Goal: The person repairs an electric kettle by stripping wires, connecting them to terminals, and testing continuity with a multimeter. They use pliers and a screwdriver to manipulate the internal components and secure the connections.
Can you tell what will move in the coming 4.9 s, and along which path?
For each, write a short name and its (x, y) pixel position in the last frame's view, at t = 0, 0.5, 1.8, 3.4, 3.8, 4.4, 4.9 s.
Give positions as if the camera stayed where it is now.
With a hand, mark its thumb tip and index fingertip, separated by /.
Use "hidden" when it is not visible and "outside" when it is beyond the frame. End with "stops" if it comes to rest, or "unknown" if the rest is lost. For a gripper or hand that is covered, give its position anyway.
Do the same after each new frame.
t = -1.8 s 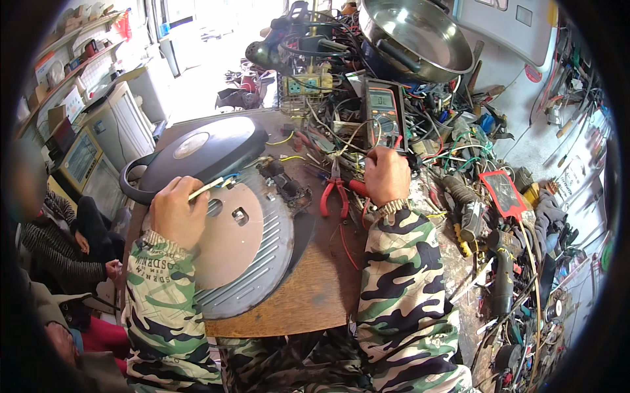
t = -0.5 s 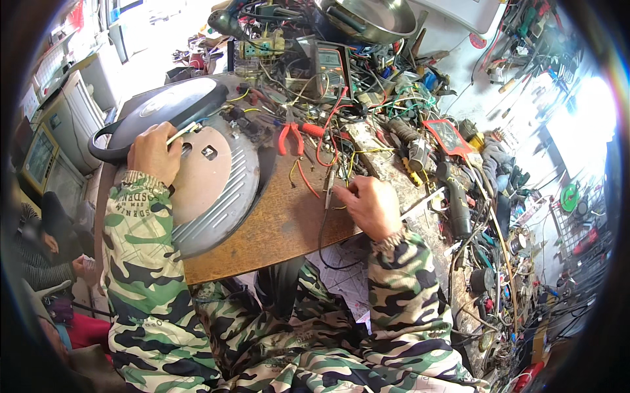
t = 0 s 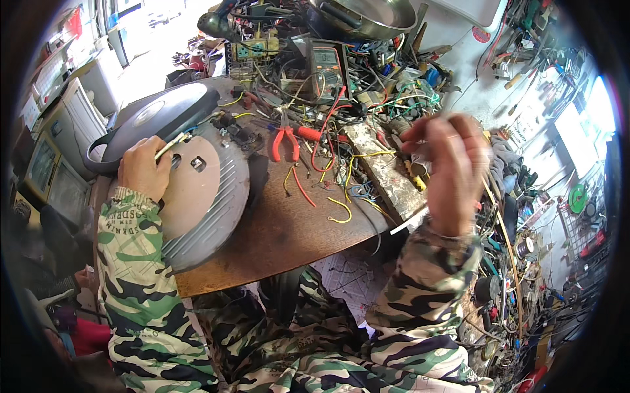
white-sleeved wire: (169, 146) (177, 144) (174, 149) (159, 155) (159, 155) (159, 155) (189, 142)
black-lead multimeter probe: (445, 110) (442, 35) (411, 77) (213, 181) (213, 177) (226, 140) (223, 101)
left hand: (166, 153)/(162, 151) (170, 153)/(164, 149) (169, 158)/(165, 156) (197, 205)/(181, 176) (207, 191)/(198, 171) (191, 172)/(184, 161) (192, 156)/(181, 141)
right hand: (433, 119)/(424, 118) (416, 52)/(412, 59) (413, 90)/(413, 89) (235, 176)/(225, 171) (231, 178)/(225, 168) (235, 121)/(222, 144) (233, 90)/(237, 96)

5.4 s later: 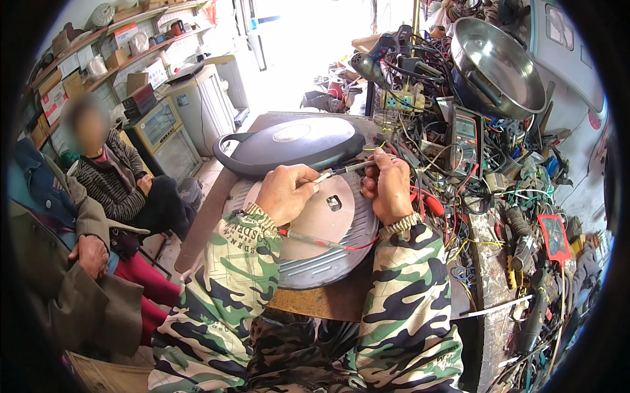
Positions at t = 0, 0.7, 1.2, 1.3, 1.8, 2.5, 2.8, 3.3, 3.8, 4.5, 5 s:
white-sleeved wire: (322, 178) (321, 177) (323, 179) (322, 178) (325, 175) (322, 174) (323, 178) (308, 181) stops
black-lead multimeter probe: (360, 165) (358, 164) (354, 165) (352, 166) (356, 165) (343, 172) (342, 176) (336, 176) stops
left hand: (314, 186)/(314, 179) (313, 186)/(314, 177) (316, 185)/(320, 178) (314, 185)/(318, 180) (319, 182)/(320, 178) (321, 175)/(317, 174) (323, 179)/(321, 175) (310, 182)/(308, 173) stops
right hand: (378, 148)/(371, 160) (374, 145)/(369, 158) (367, 144)/(363, 157) (363, 145)/(359, 159) (369, 148)/(362, 158) (338, 175)/(338, 158) (337, 185)/(328, 173) (331, 182)/(323, 170) (330, 188)/(321, 175) stops

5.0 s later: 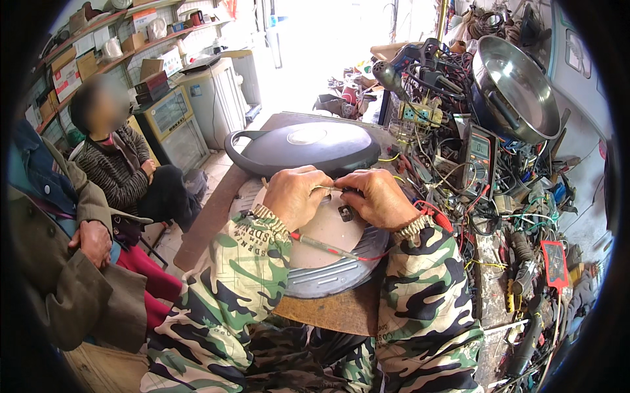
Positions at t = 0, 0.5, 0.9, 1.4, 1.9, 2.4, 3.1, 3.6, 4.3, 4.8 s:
white-sleeved wire: (326, 188) (327, 189) (334, 190) (340, 184) (330, 188) (338, 187) (343, 182) (337, 183) (342, 188) (336, 168)
black-lead multimeter probe: (349, 191) (351, 190) (352, 190) (355, 192) (354, 193) (353, 193) hidden hidden hidden (362, 181)
left hand: (324, 190)/(327, 183) (320, 191)/(325, 184) (325, 191)/(328, 186) (329, 192)/(332, 187) (323, 192)/(327, 186) (328, 195)/(329, 192) (334, 198)/(334, 195) (326, 194)/(329, 189) (334, 194)/(336, 183) (290, 225)/(290, 209)
right hand: (346, 198)/(338, 186) (346, 197)/(338, 188) (345, 197)/(337, 187) (347, 204)/(338, 189) (344, 197)/(337, 189) (345, 204)/(335, 192) (348, 202)/(341, 192) (341, 198)/(345, 196) (351, 199)/(353, 198) (355, 186)/(353, 182)

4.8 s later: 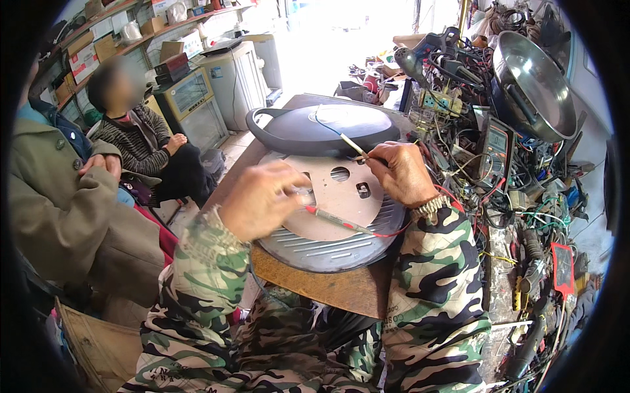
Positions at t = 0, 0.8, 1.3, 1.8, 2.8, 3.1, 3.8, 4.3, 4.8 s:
white-sleeved wire: (353, 145) (346, 163) (345, 173) (345, 172) hidden hidden (341, 169) (350, 167) (360, 165)
black-lead multimeter probe: (379, 160) (365, 168) (360, 174) (363, 175) hidden hidden (360, 172) (369, 172) (383, 169)
red-lead multimeter probe: (335, 220) (269, 119) (266, 124) (279, 122) (275, 138) (278, 135) (286, 134) (300, 126) (397, 244)
left hand: (305, 199)/(305, 183) (284, 119)/(284, 115) (284, 126)/(292, 128) (294, 129)/(296, 131) (279, 137)/(283, 140) (283, 139)/(288, 143) (295, 140)/(296, 142) (306, 145)/(305, 152) (381, 264)/(368, 237)
right hand: (372, 164)/(370, 161) (374, 173)/(376, 171) (369, 178)/(374, 176) (371, 177)/(380, 178) (356, 178)/(358, 177) (362, 179)/(363, 178) (370, 174)/(375, 176) (377, 176)/(379, 173) (392, 176)/(390, 167)

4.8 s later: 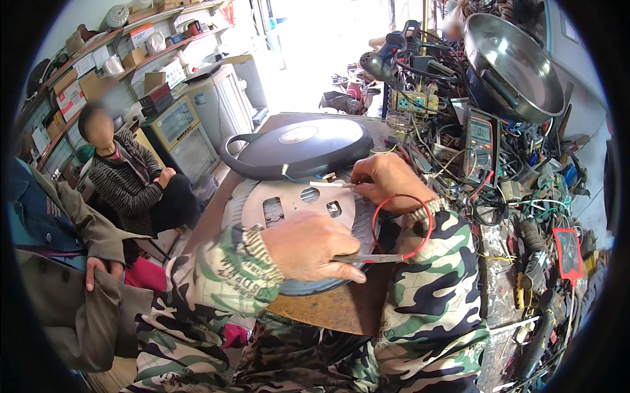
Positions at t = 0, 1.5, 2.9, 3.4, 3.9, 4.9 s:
white-sleeved wire: (327, 184) (324, 174) (328, 171) (326, 177) (321, 179) (317, 177)
black-lead multimeter probe: (351, 185) (337, 173) (342, 171) hidden hidden hidden
red-lead multimeter probe: (372, 258) (323, 335) stops
left hand: (354, 281)/(338, 256) (315, 179)/(316, 174) (308, 177)/(311, 180) (313, 181)/(315, 181) (319, 182)/(319, 179) (310, 180)/(312, 180)
right hand: (361, 190)/(358, 181) (340, 178)/(335, 173) (337, 179)/(332, 170) (336, 182)/(330, 177) (333, 182)/(329, 181) (330, 176)/(332, 165)

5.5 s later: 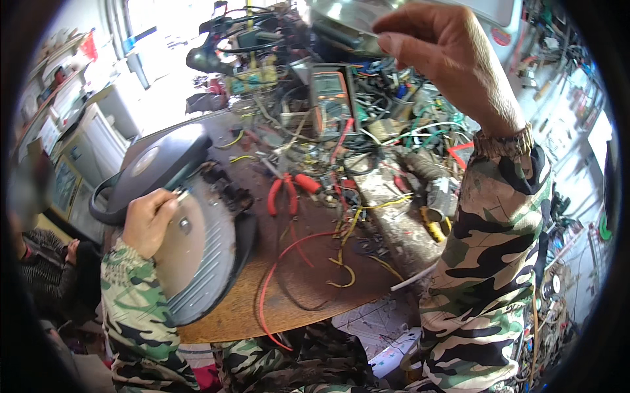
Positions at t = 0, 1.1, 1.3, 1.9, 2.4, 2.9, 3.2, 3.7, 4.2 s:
white-sleeved wire: (181, 196) (197, 183) (187, 181) (174, 186) (179, 186) (183, 190) (181, 196) (179, 202) (206, 185)
small thin metal tool: hidden hidden hidden hidden hidden (573, 194) (564, 179) (551, 129) (478, 15)
left hand: (187, 198)/(188, 198) (186, 185)/(183, 189) (186, 180)/(183, 185) (182, 185)/(178, 187) (180, 187)/(175, 189) (183, 191)/(176, 194) (182, 198)/(176, 198) (187, 204)/(182, 200) (202, 191)/(200, 190)

